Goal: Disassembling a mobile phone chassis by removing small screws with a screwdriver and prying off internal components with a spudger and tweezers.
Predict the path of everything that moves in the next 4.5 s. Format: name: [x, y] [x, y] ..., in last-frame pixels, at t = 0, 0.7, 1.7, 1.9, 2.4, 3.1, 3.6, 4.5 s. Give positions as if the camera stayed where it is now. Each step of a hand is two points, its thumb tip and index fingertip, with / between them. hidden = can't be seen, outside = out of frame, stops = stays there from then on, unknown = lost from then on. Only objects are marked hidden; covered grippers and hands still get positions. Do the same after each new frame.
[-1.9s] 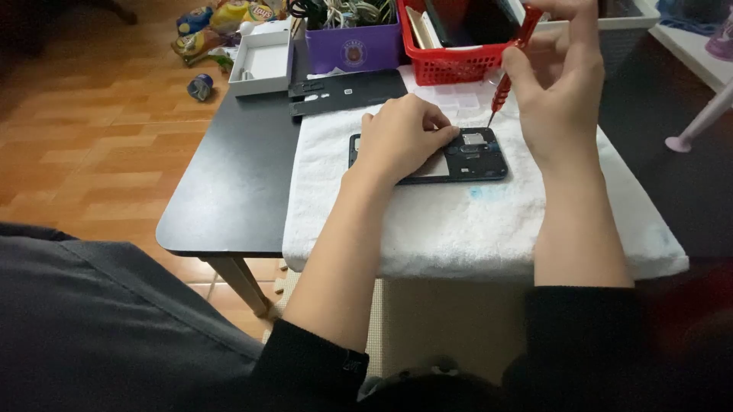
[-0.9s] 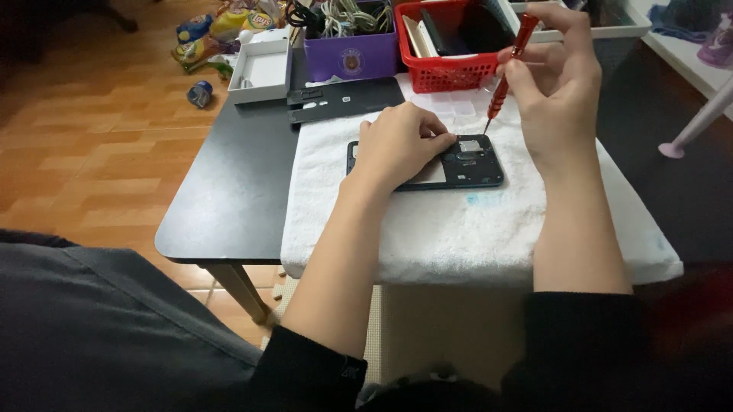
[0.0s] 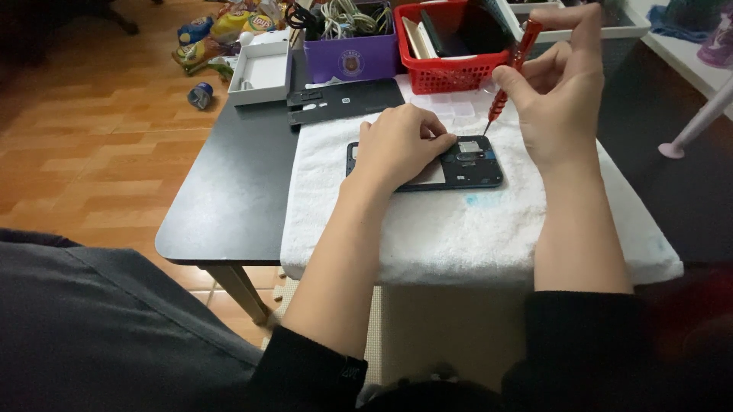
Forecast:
right hand: [495, 67]/[539, 21] [499, 60]/[525, 22] [514, 60]/[521, 14] [509, 58]/[525, 14] [498, 56]/[534, 20] [506, 61]/[512, 20] [493, 60]/[529, 22] [500, 55]/[526, 21]

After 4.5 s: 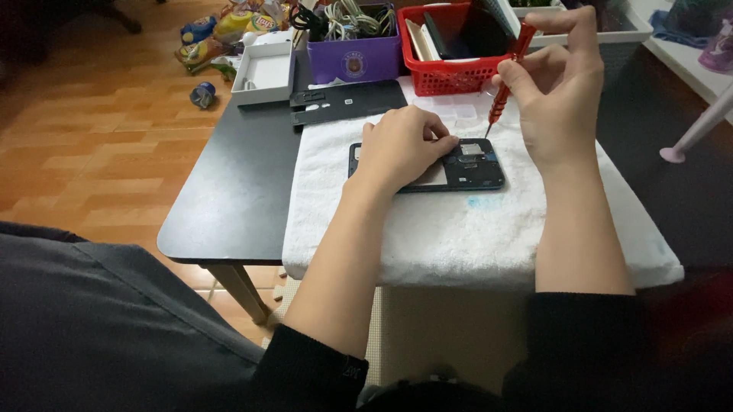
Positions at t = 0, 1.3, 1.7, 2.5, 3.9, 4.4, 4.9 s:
right hand: [502, 59]/[529, 25] [502, 63]/[536, 24] [500, 63]/[539, 28] [509, 59]/[556, 23] [489, 69]/[520, 31] [489, 63]/[520, 30] [496, 63]/[532, 19]

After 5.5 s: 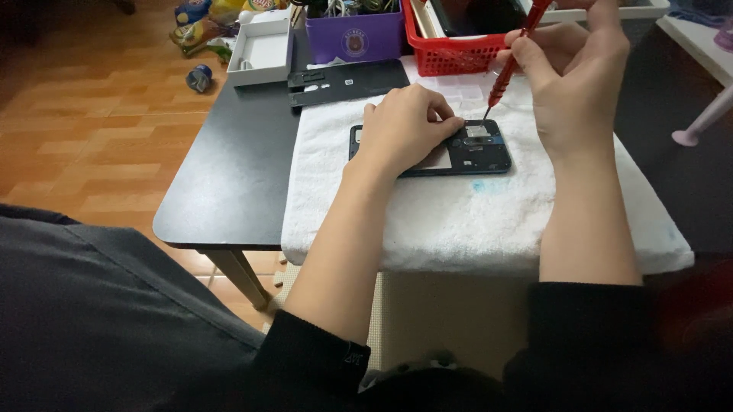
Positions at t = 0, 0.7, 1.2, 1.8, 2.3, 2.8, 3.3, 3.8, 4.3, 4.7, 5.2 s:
right hand: [515, 35]/outside [505, 33]/outside [518, 32]/outside [514, 43]/outside [499, 39]/outside [503, 40]/outside [496, 43]/outside [514, 46]/outside [511, 39]/outside [499, 39]/outside [508, 39]/outside

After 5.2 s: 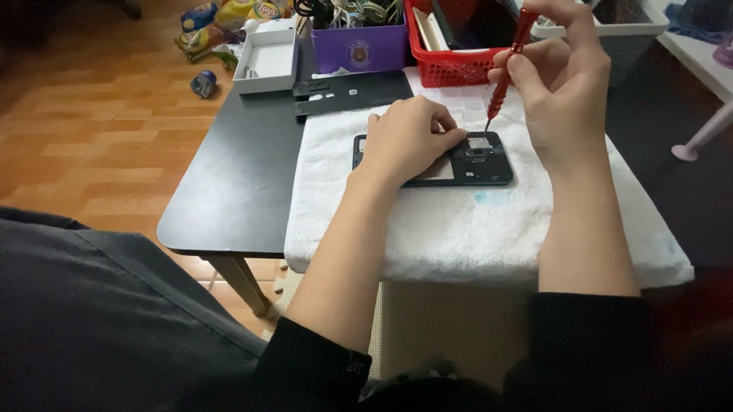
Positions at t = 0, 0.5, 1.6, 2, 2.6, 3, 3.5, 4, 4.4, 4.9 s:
left hand: [464, 132]/[452, 141] [464, 132]/[452, 141] [450, 128]/[452, 136] stops
right hand: [510, 55]/[524, 9] [494, 54]/[517, 14] [499, 67]/[554, 6] [497, 69]/[538, 18] [492, 65]/[521, 20] [488, 63]/[533, 23] [506, 52]/[532, 5] [496, 53]/[532, 19] [498, 59]/[515, 11] [490, 60]/[534, 16]

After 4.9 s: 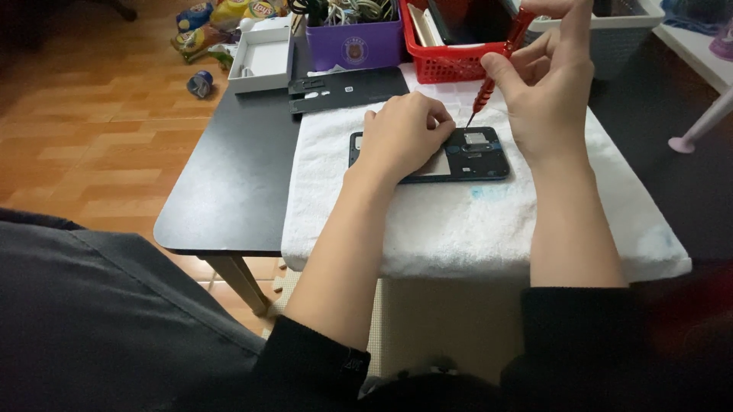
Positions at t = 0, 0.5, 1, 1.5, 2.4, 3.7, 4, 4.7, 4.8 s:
right hand: [485, 54]/[528, 8] [496, 55]/[514, 6] [488, 56]/outside [504, 56]/[522, 6] [505, 51]/[522, 6] [488, 51]/[516, 5] [484, 52]/[526, 7] [501, 56]/[519, 9] [496, 55]/[518, 9]

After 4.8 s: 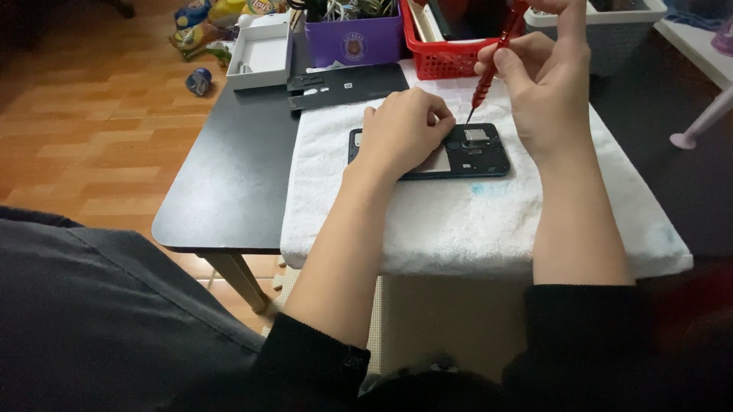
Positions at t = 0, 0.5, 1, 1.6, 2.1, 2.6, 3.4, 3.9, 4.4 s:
red precision screwdriver: [494, 62] [488, 63] [505, 65] [549, 71] [545, 76] [523, 74] stops
left hand: [445, 121]/[450, 128] [446, 120]/[449, 127] [445, 118]/[450, 129] [463, 124]/[448, 134] stops
right hand: [497, 50]/[520, 3] [482, 48]/outside [511, 43]/outside [552, 53]/[597, 6] [550, 55]/outside [517, 65]/outside [524, 57]/outside [530, 48]/outside [512, 48]/outside

